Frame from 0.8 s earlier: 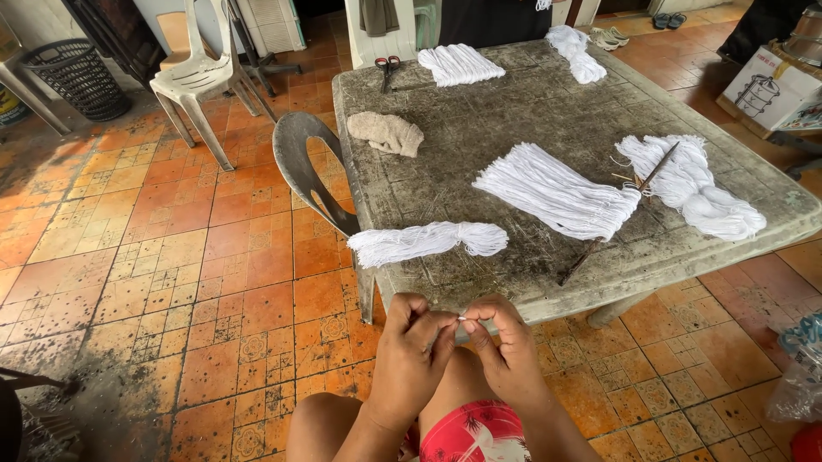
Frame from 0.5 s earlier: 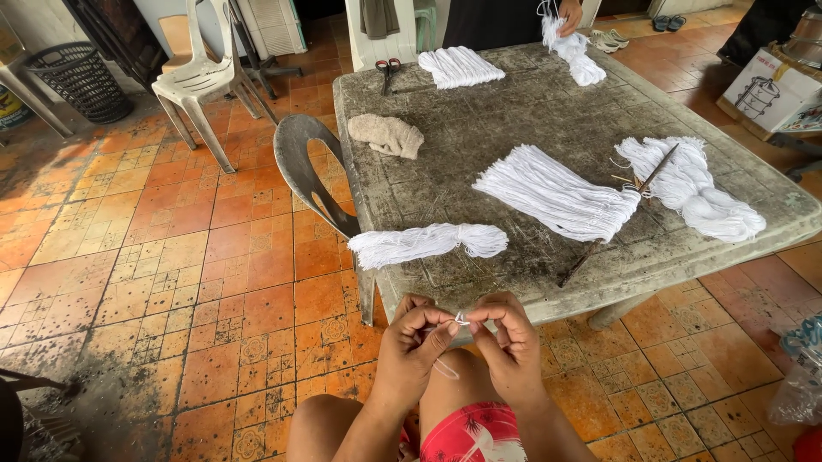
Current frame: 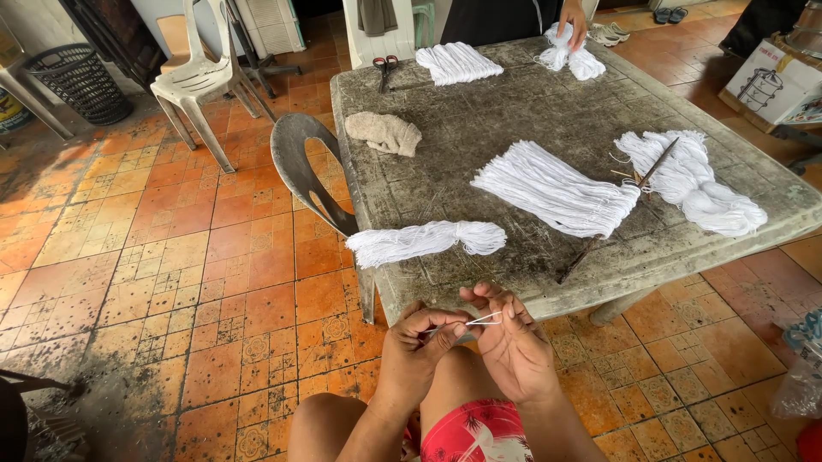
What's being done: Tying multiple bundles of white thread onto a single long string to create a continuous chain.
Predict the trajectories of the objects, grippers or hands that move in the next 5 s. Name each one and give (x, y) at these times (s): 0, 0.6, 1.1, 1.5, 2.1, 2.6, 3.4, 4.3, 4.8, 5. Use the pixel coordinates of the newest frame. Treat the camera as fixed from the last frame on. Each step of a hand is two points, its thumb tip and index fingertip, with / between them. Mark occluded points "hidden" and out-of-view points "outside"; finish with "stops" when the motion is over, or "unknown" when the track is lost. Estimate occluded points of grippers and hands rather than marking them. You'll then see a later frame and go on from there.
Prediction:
white thread strand: (478, 321) (534, 287) (550, 290) (552, 317) (541, 296) (540, 293) (537, 274) (481, 344) (434, 370) (441, 371)
left hand: (462, 323)/(467, 324) (499, 290)/(504, 291) (445, 247)/(443, 243) (445, 248)/(442, 245) (445, 247)/(442, 244) (446, 246)/(443, 244) (446, 246)/(443, 244) (479, 317)/(490, 303) (432, 328)/(439, 324) (422, 321)/(430, 317)
right hand: (506, 310)/(497, 312) (612, 262)/(596, 229) (509, 231)/(506, 224) (483, 232)/(485, 229) (480, 230)/(486, 229) (481, 228)/(487, 228) (507, 209)/(505, 209) (481, 312)/(480, 309) (444, 333)/(440, 328) (442, 343)/(436, 340)

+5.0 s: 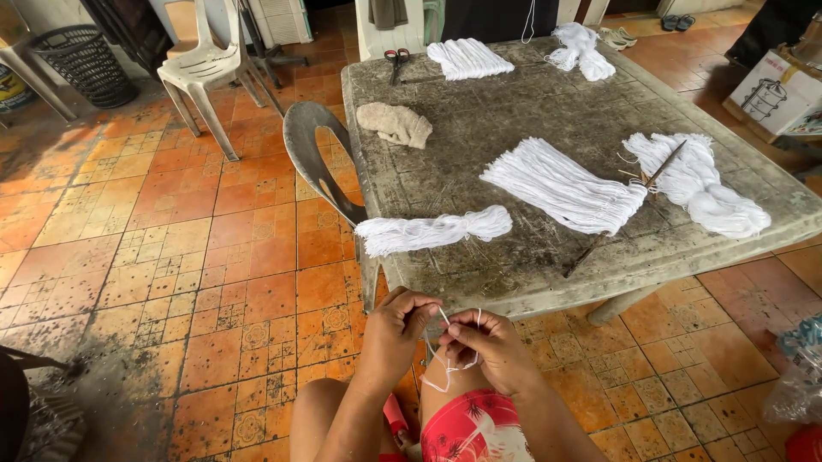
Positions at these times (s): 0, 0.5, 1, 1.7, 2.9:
white thread strand: (450, 357) (452, 348) (451, 343) (761, 357) (525, 290)
white thread strand: hidden hidden hidden (339, 317) (447, 196)
left hand: (433, 306)/(441, 303) (431, 317)/(441, 323) (446, 311)/(449, 313) (331, 289)/(335, 295) (492, 284)/(498, 295)
right hand: (450, 330)/(444, 327) (454, 329)/(446, 303) (458, 323)/(451, 324) (799, 342)/(802, 310) (558, 285)/(548, 292)

